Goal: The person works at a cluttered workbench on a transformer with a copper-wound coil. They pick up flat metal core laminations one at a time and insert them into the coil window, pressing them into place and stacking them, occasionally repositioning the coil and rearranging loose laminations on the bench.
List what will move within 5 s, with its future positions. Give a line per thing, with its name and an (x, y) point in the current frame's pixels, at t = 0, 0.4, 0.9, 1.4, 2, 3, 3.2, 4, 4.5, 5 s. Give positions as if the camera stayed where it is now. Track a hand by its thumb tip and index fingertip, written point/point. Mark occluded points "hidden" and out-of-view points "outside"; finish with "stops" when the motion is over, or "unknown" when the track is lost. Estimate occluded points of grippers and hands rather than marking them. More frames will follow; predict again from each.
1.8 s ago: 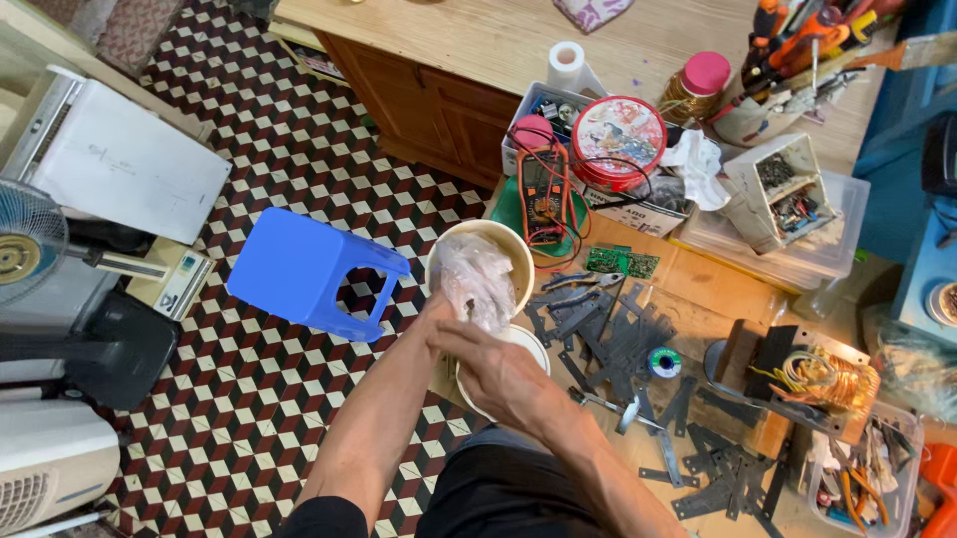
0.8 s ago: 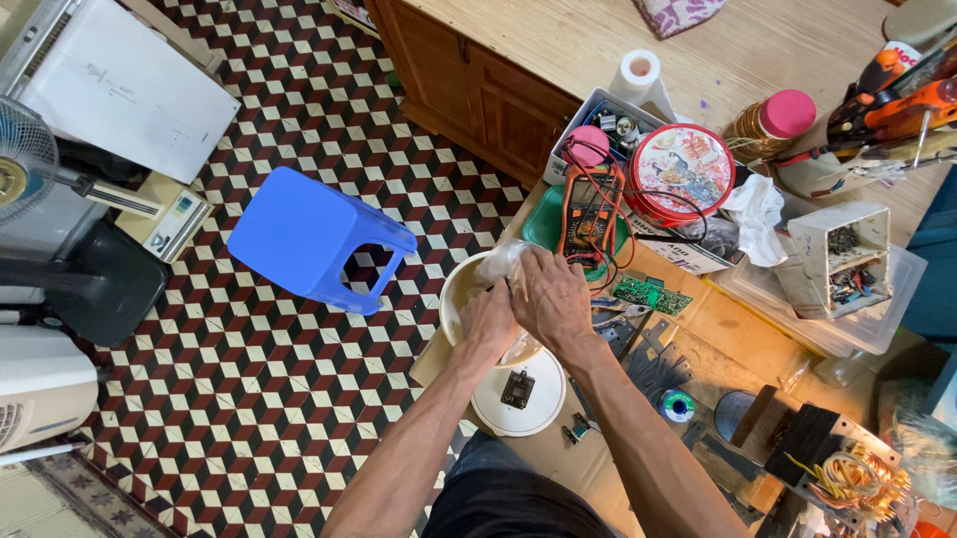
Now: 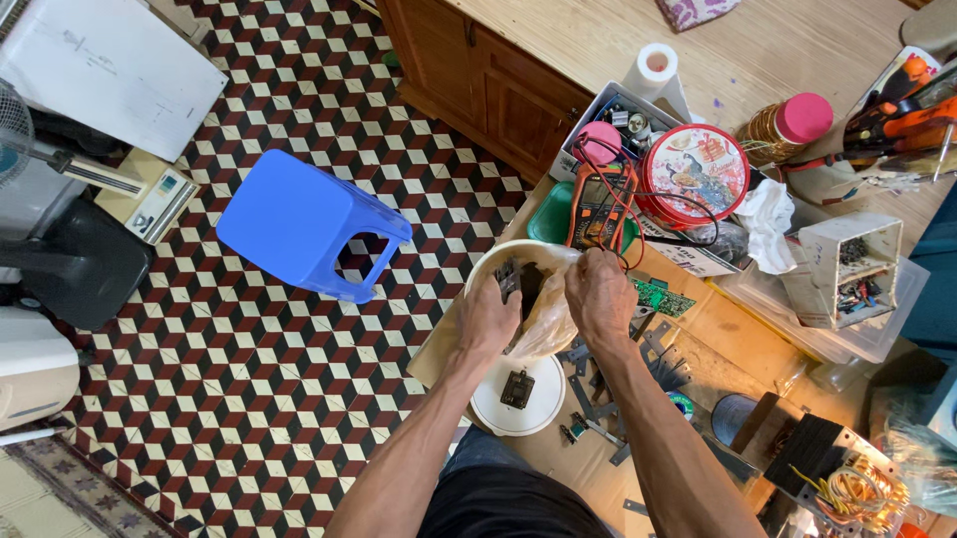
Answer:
stack of dark metal laminations: (507, 284) (455, 275) (608, 513) outside outside (668, 397) (661, 392) (665, 379) stops
E-shaped metal lamination: hidden hidden hidden hidden hidden hidden hidden (696, 418) (814, 478) (809, 473)
left hand: (516, 294)/(501, 289) (464, 264)/(459, 259) (635, 512)/(631, 498) outside (676, 527)/(667, 515) (679, 400)/(646, 369) (668, 394)/(639, 372) (688, 419)/(675, 404) (802, 476)/(785, 461) (800, 478)/(784, 458)
right hand: (575, 266)/(585, 271) (586, 287)/(592, 268) (619, 524)/(606, 507) outside outside outside outside outside outside outside

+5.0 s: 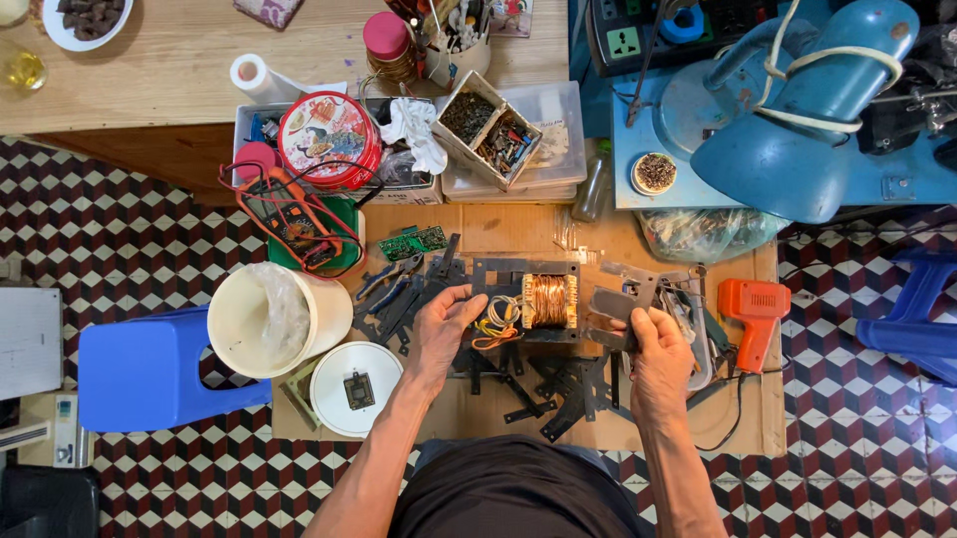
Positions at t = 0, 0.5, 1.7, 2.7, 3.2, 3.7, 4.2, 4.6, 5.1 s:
E-shaped metal lamination: (619, 306) (597, 306) (572, 296) (573, 295) hidden hidden hidden hidden hidden
left hand: (482, 300)/(483, 291) (476, 300)/(473, 291) (480, 297)/(484, 292) (482, 299)/(482, 291) (487, 319)/(492, 284) (507, 317)/(500, 275) (460, 303)/(423, 274) (432, 329)/(417, 313) (375, 356)/(394, 354)
right hand: (639, 311)/(629, 307) (617, 310)/(607, 305) (579, 309)/(577, 285) (577, 327)/(581, 287) (583, 330)/(589, 287) (564, 342)/(568, 278) (619, 411)/(660, 372) (549, 417)/(562, 378) (453, 355)/(466, 346)

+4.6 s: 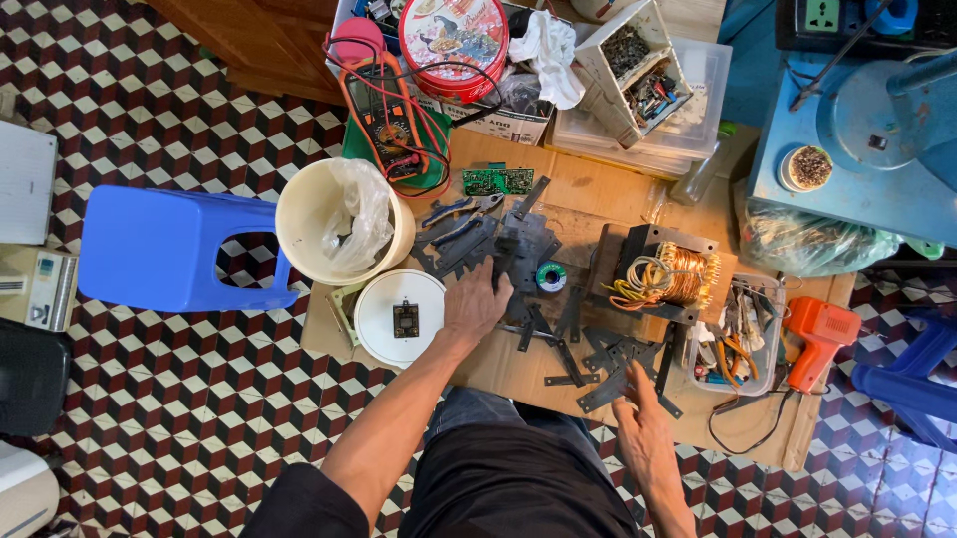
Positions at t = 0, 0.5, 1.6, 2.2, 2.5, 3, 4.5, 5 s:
E-shaped metal lamination: hidden (478, 289) (485, 300) (598, 255) (615, 251) (592, 246) (638, 191) (661, 195)
E-shaped metal lamination: hidden hidden (575, 335) (729, 424) (755, 385) (802, 373) (719, 299) (720, 305)
left hand: (502, 280)/(487, 260) (451, 294)/(465, 297) (463, 309)/(474, 303) (571, 272)/(574, 266) (593, 267)/(594, 260) (567, 264)/(572, 260) (618, 225)/(630, 217) (671, 244)/(646, 228)
right hand: (621, 397)/(638, 362) (528, 312)/(536, 306) (587, 344)/(587, 329) (789, 438)/(759, 438) (824, 409)/(791, 399) (865, 371)/(868, 358) (759, 277)/(740, 270) (745, 294)/(738, 272)

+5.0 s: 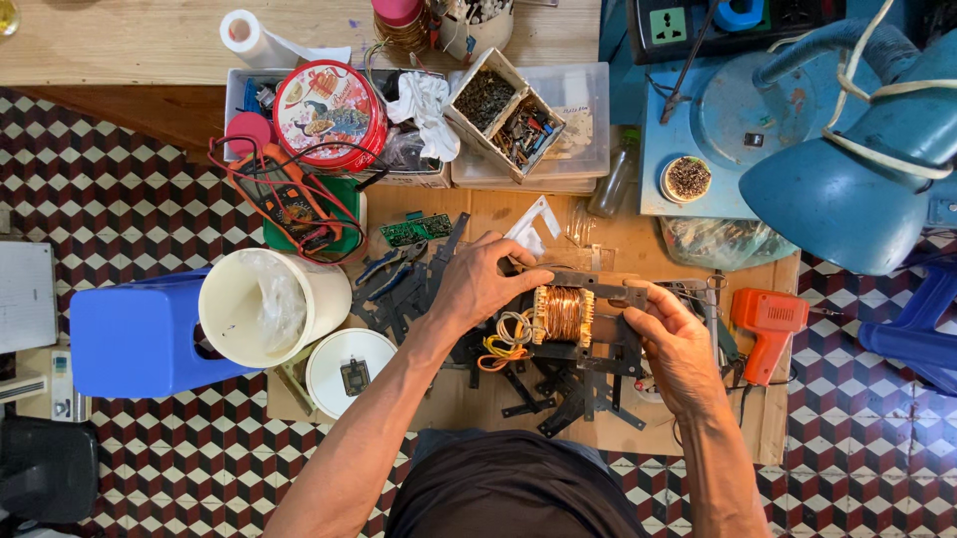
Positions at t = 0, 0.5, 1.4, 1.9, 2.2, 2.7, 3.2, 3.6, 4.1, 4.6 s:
E-shaped metal lamination: (531, 232) (539, 242) (489, 260) (455, 281) (468, 293) (496, 305) (490, 302) (488, 309) (511, 295) (523, 293)
E-shaped metal lamination: (615, 327) (612, 329) (611, 327) (611, 317) (613, 315) (603, 315) (596, 322) (591, 315) hidden hidden
left hand: (546, 280)/(528, 265) (534, 273)/(531, 267) (481, 279)/(486, 263) (443, 302)/(451, 285) (442, 310)/(465, 302) (463, 303)/(491, 300) (462, 307)/(486, 307) (461, 311)/(479, 304) (491, 311)/(503, 307) (500, 317)/(511, 292)
right hand: (634, 314)/(629, 290) (633, 315)/(625, 309) (634, 327)/(624, 310) (631, 314)/(622, 298) (634, 316)/(626, 302) (622, 313)/(610, 300) (605, 323)/(598, 305) (590, 314)/(591, 298) (596, 325)/(597, 299) (597, 326)/(599, 289)

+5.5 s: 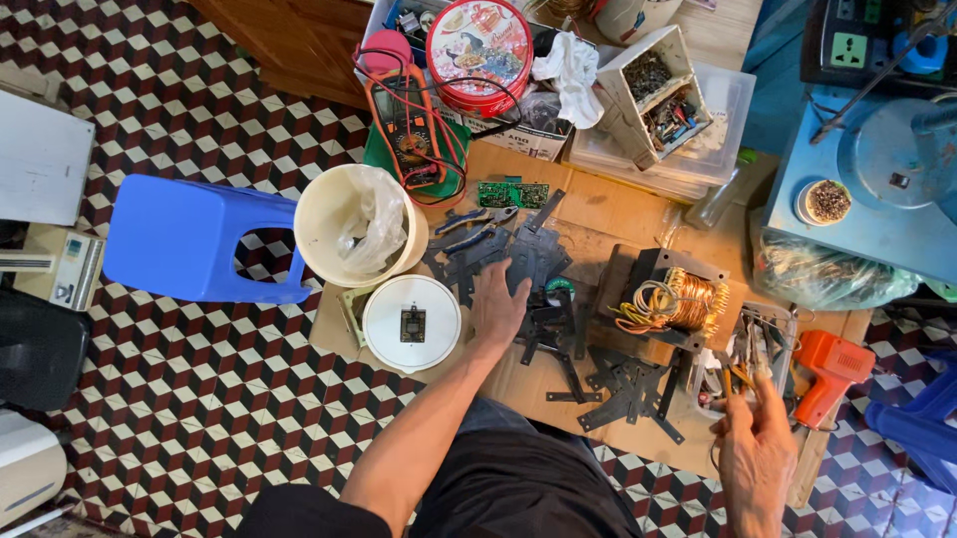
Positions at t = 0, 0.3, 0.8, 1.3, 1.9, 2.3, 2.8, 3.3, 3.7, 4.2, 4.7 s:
E-shaped metal lamination: hidden hidden (510, 305) (529, 338) (518, 333) (539, 347) (532, 341) (543, 298) (590, 268) (616, 285) (630, 288)
E-shaped metal lamination: hidden hidden hidden hidden (612, 379) (681, 408) (813, 447) (801, 408) (788, 388) (741, 346) (743, 334)
left hand: (532, 279)/(505, 254) (528, 283)/(505, 263) (501, 292)/(496, 289) (525, 319)/(520, 333) (508, 305)/(512, 307) (526, 319)/(531, 322) (522, 289)/(571, 315) (537, 286)/(550, 272) (592, 277)/(583, 251) (610, 283)/(605, 277) (617, 287)/(619, 281)
right hand: (737, 399)/(756, 373) (681, 455)/(696, 436) (592, 405)/(594, 385) (558, 335)/(550, 333) (625, 373)/(612, 375) (696, 427)/(692, 422) (831, 475)/(818, 448) (792, 431)/(807, 417) (805, 420)/(824, 407) (788, 335)/(774, 314) (776, 343)/(780, 291)

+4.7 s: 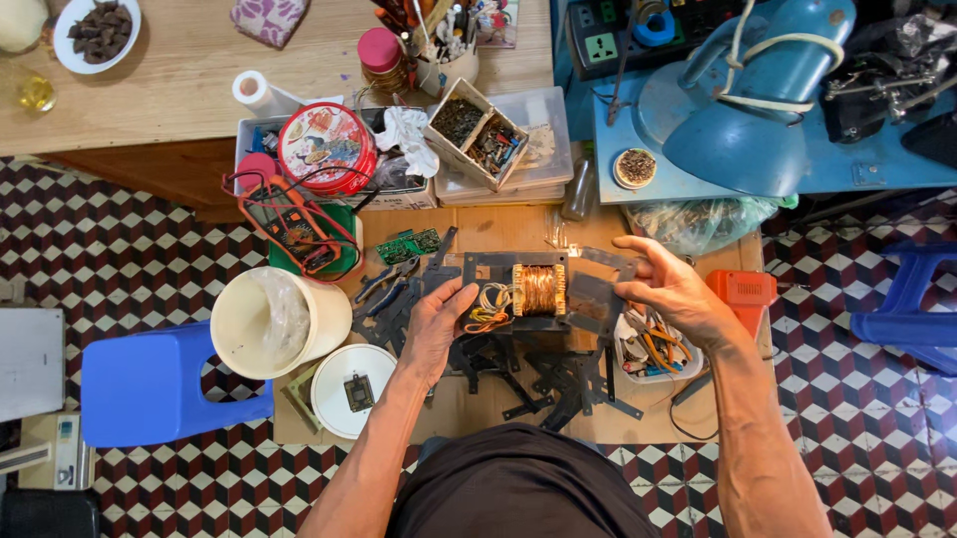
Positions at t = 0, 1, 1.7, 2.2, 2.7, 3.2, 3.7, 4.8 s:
E-shaped metal lamination: (597, 291) (570, 291) (566, 280) hidden hidden hidden hidden hidden
left hand: (470, 289)/(482, 284) (470, 291)/(479, 292) (471, 284)/(479, 284) (472, 282)/(481, 279) (479, 281)/(485, 275) (483, 280)/(493, 276) (489, 283)/(490, 268) (450, 319)/(416, 295)
right hand: (620, 289)/(613, 245) (582, 282)/(580, 250) (573, 287)/(573, 241) (574, 286)/(574, 242) (572, 284)/(576, 242) (573, 288)/(575, 242) (573, 288)/(576, 242) (588, 398)/(597, 382)

